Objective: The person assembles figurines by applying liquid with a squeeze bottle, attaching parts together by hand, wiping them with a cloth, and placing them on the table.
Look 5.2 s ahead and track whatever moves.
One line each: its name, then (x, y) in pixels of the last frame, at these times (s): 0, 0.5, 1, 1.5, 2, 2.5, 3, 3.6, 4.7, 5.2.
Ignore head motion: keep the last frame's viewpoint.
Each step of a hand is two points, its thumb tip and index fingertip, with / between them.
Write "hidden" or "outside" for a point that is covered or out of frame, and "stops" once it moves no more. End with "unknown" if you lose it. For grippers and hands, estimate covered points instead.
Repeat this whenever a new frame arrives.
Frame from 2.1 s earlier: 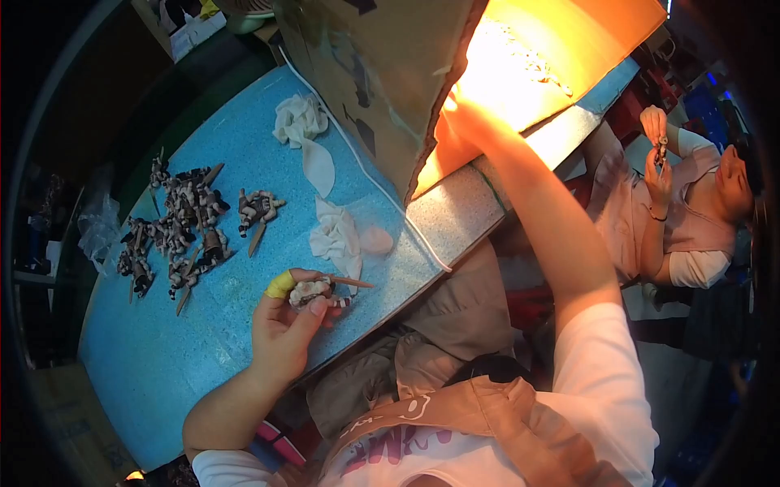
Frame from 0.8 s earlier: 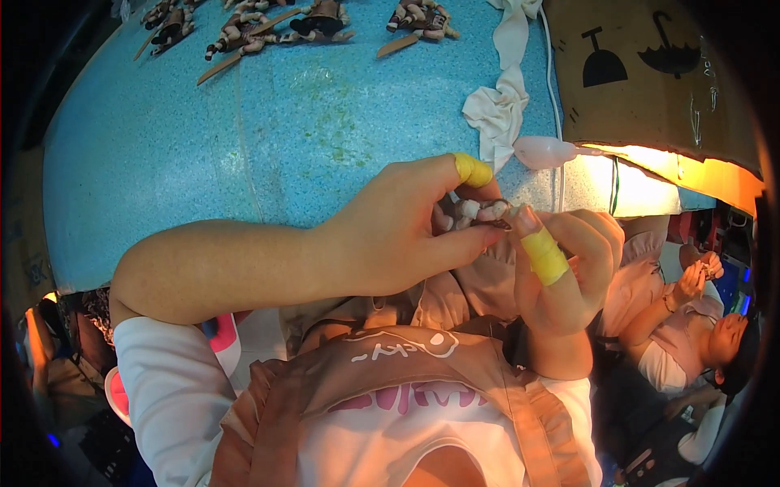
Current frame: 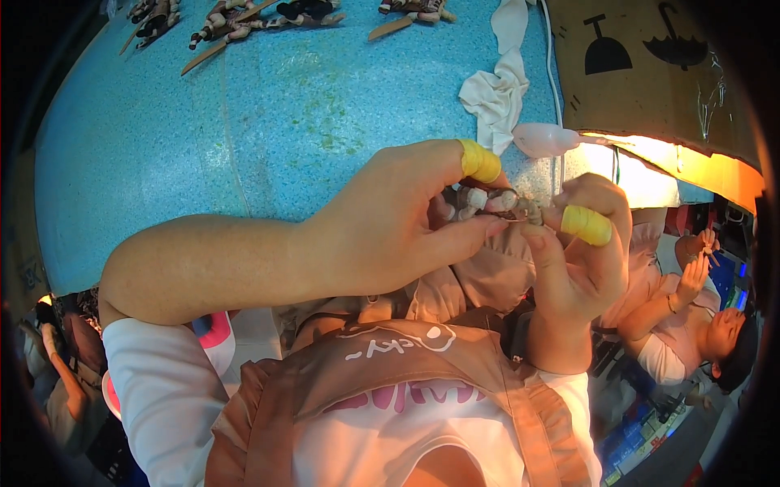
warrior figurine with sword: (485, 201) (490, 203) (492, 211) (479, 214) (472, 210) (506, 212) (507, 218) (516, 211) (480, 208) (444, 205)
small figurine head with hat: (531, 212) (519, 214) (530, 232) (497, 240) (482, 232) (520, 173) (522, 186) (539, 177) (481, 216) hidden
left hand: (481, 231)/(490, 187) (471, 236)/(497, 185) (472, 247)/(498, 192) (461, 238)/(491, 196) (463, 226)/(495, 188) (493, 256)/(510, 151) (494, 284)/(515, 169) (492, 270)/(527, 132) (473, 239)/(504, 135) (450, 227)/(469, 132)
right hand: (517, 233)/(552, 211) (500, 234)/(526, 224) (518, 259)/(535, 241) (507, 246)/(514, 221) (496, 230)/(511, 215) (473, 253)/(535, 164) (485, 274)/(531, 172) (508, 276)/(558, 160) (477, 234)/(501, 190) (457, 235)/(485, 209)

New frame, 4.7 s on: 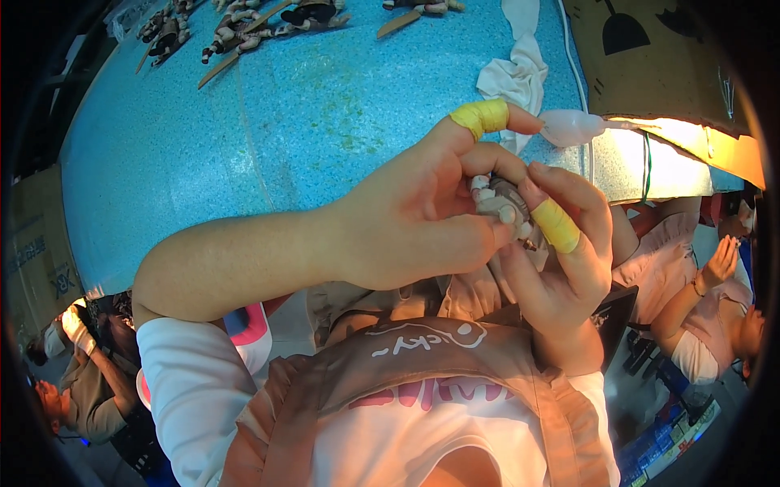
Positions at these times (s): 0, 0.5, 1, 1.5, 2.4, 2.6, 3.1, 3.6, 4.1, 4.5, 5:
warrior figurine with sword: (503, 205) (465, 203) (564, 249) hidden hidden hidden hidden hidden hidden hidden hidden
warrior figurine with sword: (420, 5) (420, 5) (420, 5) outside (489, 140) (491, 139) (495, 148) (493, 152) (493, 147) (492, 142) (480, 137)
translucent squeeze bottle: (570, 127) (570, 127) (570, 127) (570, 127) (592, 241) (603, 283) (582, 302) (577, 295) (587, 288) (589, 294) (614, 177)
left hand: (496, 238)/(524, 127) (473, 225)/(489, 125) (479, 194)/(492, 102) outside (488, 170)/(483, 112) (485, 172)/(483, 113) (478, 178)/(490, 127) (490, 182)/(487, 128) (477, 177)/(484, 119) (484, 177)/(487, 113) (483, 173)/(485, 106)
right hand: (504, 231)/(523, 185) (482, 233)/(507, 206) (561, 274)/(583, 249) (599, 286)/(615, 267) (574, 261)/(612, 192) (590, 300)/(626, 249) (566, 304)/(600, 294) (563, 298)/(596, 290) (579, 290)/(619, 284) (577, 295)/(619, 285) (594, 188)/(608, 151)

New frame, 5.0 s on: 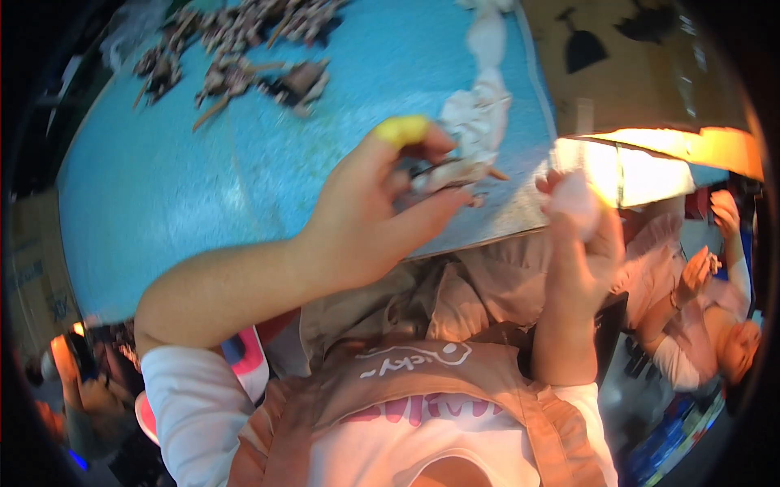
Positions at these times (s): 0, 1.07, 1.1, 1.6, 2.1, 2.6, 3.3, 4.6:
warrior figurine with sword: (448, 175) (443, 183) (443, 184) (473, 228) (476, 229) (471, 234) (468, 239) (477, 237)
translucent squeeze bottle: (575, 205) (531, 165) stops
small figurine head with hat: hidden hidden hidden (520, 247) (511, 236) (501, 254) (476, 261) (498, 215)
left hand: (452, 210)/(451, 146) (437, 209)/(438, 158) (445, 207)/(445, 153) (460, 251)/(478, 210) (466, 261)/(481, 212) (459, 261)/(484, 213) (452, 264)/(475, 219) (463, 282)/(493, 195)
right hand: (560, 214)/(574, 174) (628, 99)/(629, 88) (641, 114)/(647, 104) (486, 264)/(543, 252) (479, 260)/(524, 249) (487, 265)/(500, 265) (487, 253)/(500, 239) (476, 273)/(518, 201)

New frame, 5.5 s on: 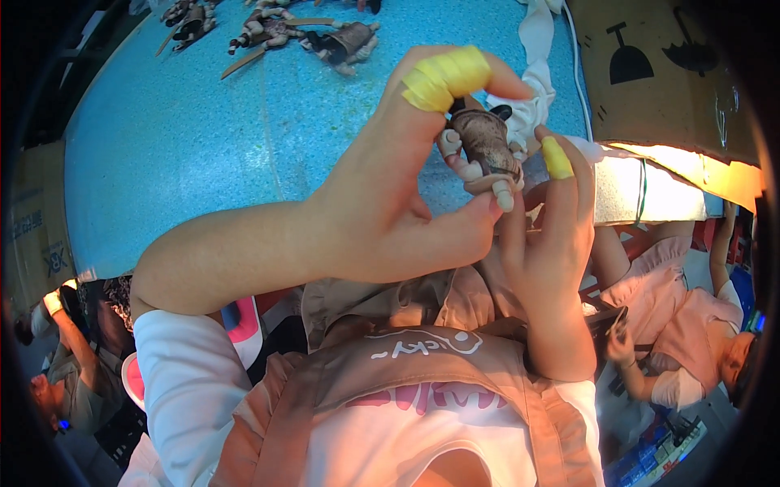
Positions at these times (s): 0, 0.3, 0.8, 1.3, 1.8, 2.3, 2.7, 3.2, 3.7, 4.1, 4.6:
warrior figurine with sword: (484, 144) (469, 124) (479, 214) (475, 208) (483, 153) (496, 183) (502, 185) (476, 145) (489, 188) (485, 201) (491, 152)
white wiping cloth: (526, 112) (515, 109) (509, 184) (505, 206) (504, 110) (513, 85) (513, 85) (519, 143) (519, 198) (500, 212) hidden
small figurine head with hat: (498, 187) (485, 172) (500, 228) (497, 218) (493, 206) (493, 188) (493, 198) (483, 171) (499, 221) (504, 245) (499, 203)
left hand: (483, 192)/(510, 89) (476, 186)/(495, 49) (478, 223)/(547, 131) (471, 219)/(534, 142) (482, 207)/(514, 86) (496, 215)/(518, 100) (503, 229)/(529, 109) (484, 193)/(501, 81) (477, 220)/(540, 124) (477, 241)/(544, 145) (501, 216)/(531, 46)
right hand: (515, 183)/(541, 140) (490, 169)/(512, 128) (518, 235)/(519, 212) (511, 239)/(522, 211) (495, 194)/(512, 147) (520, 230)/(555, 197) (583, 213)/(585, 187) (488, 222)/(487, 203) (516, 223)/(532, 204) (501, 237)/(511, 218) (499, 220)/(504, 200)

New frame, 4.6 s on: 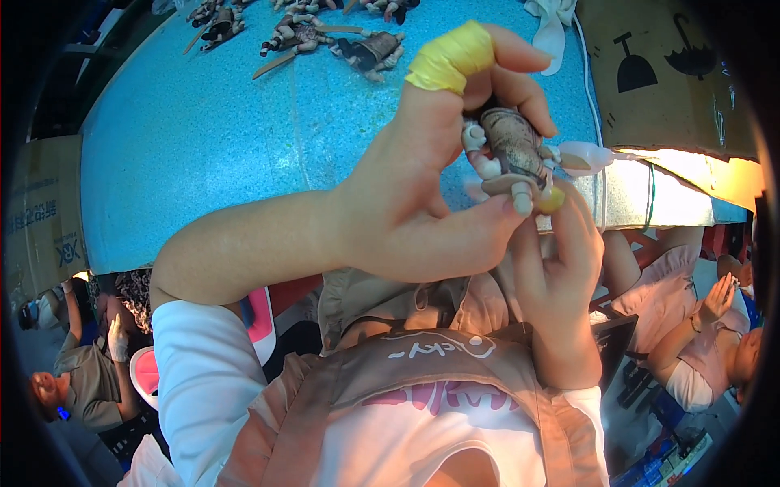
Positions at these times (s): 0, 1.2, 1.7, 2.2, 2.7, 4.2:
warrior figurine with sword: (509, 146) (592, 289) hidden hidden hidden hidden
warrior figurine with sword: hidden hidden hidden hidden outside (524, 188)
translucent squeeze bottle: (584, 157) (584, 157) (584, 157) (584, 157) (589, 154) (591, 313)
left hand: (519, 206)/(542, 54) outside outside outside outside (529, 216)/(545, 170)
right hand: (515, 218)/(519, 198) (619, 308)/(610, 327) (607, 337)/(613, 343) (596, 195)/(636, 160) (563, 149)/(577, 130) (569, 325)/(607, 319)

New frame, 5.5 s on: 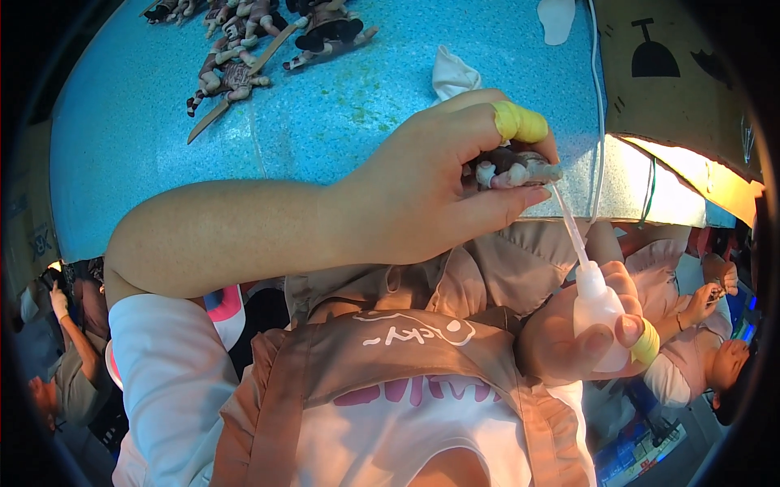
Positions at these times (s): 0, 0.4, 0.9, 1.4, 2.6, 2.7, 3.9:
warrior figurine with sword: (516, 170) (512, 168) (493, 159) (484, 168) (516, 201) (519, 203) (523, 217)
translucent squeeze bottle: (598, 319) (591, 325) (605, 176) (576, 112) stops
small figurine head with hat: hidden hidden hidden hidden (565, 219) (568, 220) (530, 242)
left hand: (526, 198)/(546, 156) (521, 197)/(542, 155) (506, 200)/(527, 143) (476, 202)/(503, 147) (510, 236)/(533, 185) (511, 236)/(535, 187) (497, 235)/(548, 199)
right hand: (586, 324)/(620, 325) (583, 338)/(614, 327) (573, 187)/(597, 161) (648, 156)/(663, 158) (560, 238)/(591, 232) (558, 241)/(588, 232) (545, 242)/(555, 220)

